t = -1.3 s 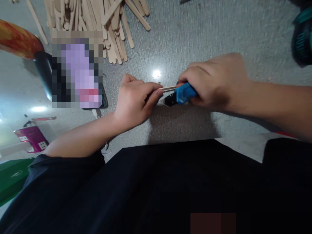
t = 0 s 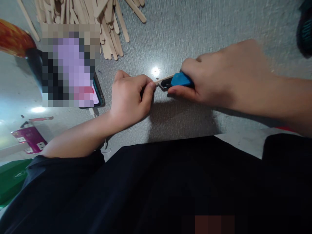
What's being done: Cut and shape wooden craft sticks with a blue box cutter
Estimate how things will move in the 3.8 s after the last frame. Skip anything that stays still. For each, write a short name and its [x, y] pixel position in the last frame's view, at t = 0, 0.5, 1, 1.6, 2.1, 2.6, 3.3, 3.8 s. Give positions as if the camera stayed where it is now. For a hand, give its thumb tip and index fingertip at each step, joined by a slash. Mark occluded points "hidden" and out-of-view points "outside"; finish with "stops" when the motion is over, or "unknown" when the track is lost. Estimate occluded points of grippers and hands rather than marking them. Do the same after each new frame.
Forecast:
left hand: [155, 82]/[152, 95] [156, 82]/[151, 95] [157, 82]/[150, 95] [160, 84]/[151, 100] stops

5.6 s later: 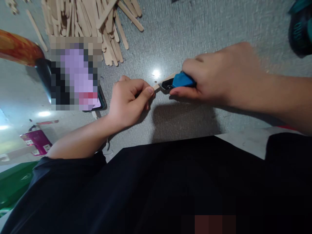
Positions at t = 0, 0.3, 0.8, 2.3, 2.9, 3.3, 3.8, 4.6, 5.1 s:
blue box cutter: [185, 81] [184, 82] [184, 81] [169, 73] [171, 70] [169, 73] [176, 80] [175, 87] [177, 90]
wooden craft stick: [161, 83] [162, 82] [163, 82] [138, 64] [154, 74] [150, 74] [152, 76] [145, 76] [148, 78]
right hand: [167, 95]/[197, 80] [169, 96]/[201, 79] [169, 98]/[195, 82] [149, 82]/[159, 85] [151, 82]/[155, 72] [154, 75]/[159, 76] [153, 72]/[158, 72] [153, 73]/[167, 84] [156, 89]/[168, 95]

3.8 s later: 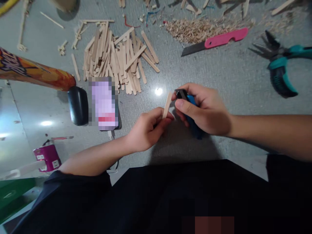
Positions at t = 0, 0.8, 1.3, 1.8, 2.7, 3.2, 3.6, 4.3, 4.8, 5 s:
blue box cutter: [189, 113] [188, 118] [188, 118] [189, 120] [193, 125] [193, 127] [193, 128] [193, 127] [193, 127] [196, 132]
left hand: [172, 119]/[171, 123] [170, 119]/[164, 90] [167, 118]/[161, 92] [167, 121]/[161, 93] [171, 123]/[164, 93] [169, 124]/[161, 91] [170, 124]/[161, 90] [169, 124]/[162, 89] unknown
right hand: [170, 106]/[174, 105] [170, 106]/[181, 114] [169, 115]/[181, 121] [168, 117]/[183, 123] [168, 116]/[184, 124] [164, 121]/[182, 128] [164, 120]/[180, 128] [168, 115]/[181, 124] [171, 116]/[186, 125] [171, 117]/[185, 126]

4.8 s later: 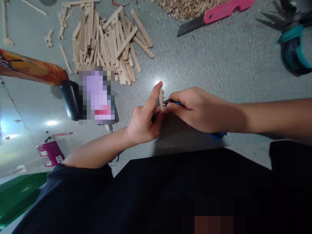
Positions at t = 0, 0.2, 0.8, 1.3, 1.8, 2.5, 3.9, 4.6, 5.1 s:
blue box cutter: [191, 115] [195, 120] [193, 116] [193, 115] [193, 114] [186, 102] [191, 101] [192, 97] [189, 99]
right hand: [168, 105]/[183, 113] [168, 106]/[183, 115] [167, 105]/[182, 113] [163, 108]/[175, 118] [160, 109]/[175, 117] [168, 105]/[178, 111] [170, 107]/[179, 112] [169, 109]/[175, 114] [169, 105]/[172, 110]

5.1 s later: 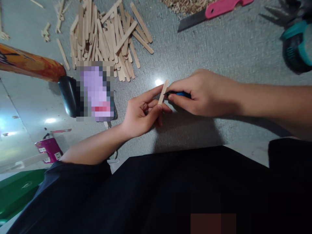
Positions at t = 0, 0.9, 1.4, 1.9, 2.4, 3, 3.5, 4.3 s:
blue box cutter: [188, 96] [191, 95] [192, 94] [195, 106] [194, 106] [192, 108] stops
left hand: [164, 109]/[170, 84] [165, 115]/[177, 87] [164, 112]/[169, 82] [164, 110]/[166, 79] [164, 108]/[168, 78] [165, 106]/[167, 77] stops
right hand: [168, 102]/[171, 108] [171, 104]/[172, 111] [169, 102]/[177, 109] [161, 103]/[174, 111] [164, 101]/[175, 111] [165, 100]/[176, 111] [165, 95]/[177, 108] [161, 100]/[175, 108]

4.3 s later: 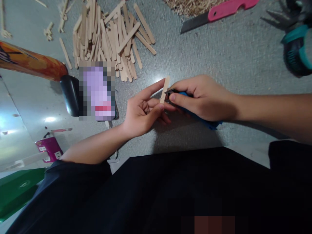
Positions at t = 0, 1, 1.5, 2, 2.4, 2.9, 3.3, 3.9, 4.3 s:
blue box cutter: [194, 109] [193, 108] [196, 113] [198, 116] [198, 118] [198, 119] [196, 115] [193, 114] [193, 114]
left hand: [168, 105]/[167, 78] [166, 104]/[165, 79] [169, 107]/[169, 83] [166, 105]/[166, 86] [164, 109]/[165, 87] [164, 112]/[171, 84] [164, 111]/[167, 82] [163, 108]/[165, 81] [165, 106]/[165, 82]
right hand: [163, 100]/[177, 109] [163, 104]/[175, 112] [165, 101]/[179, 112] [162, 102]/[179, 113] [162, 103]/[180, 115] [164, 105]/[183, 116] [162, 106]/[175, 117] [165, 104]/[173, 117] [163, 102]/[175, 114]

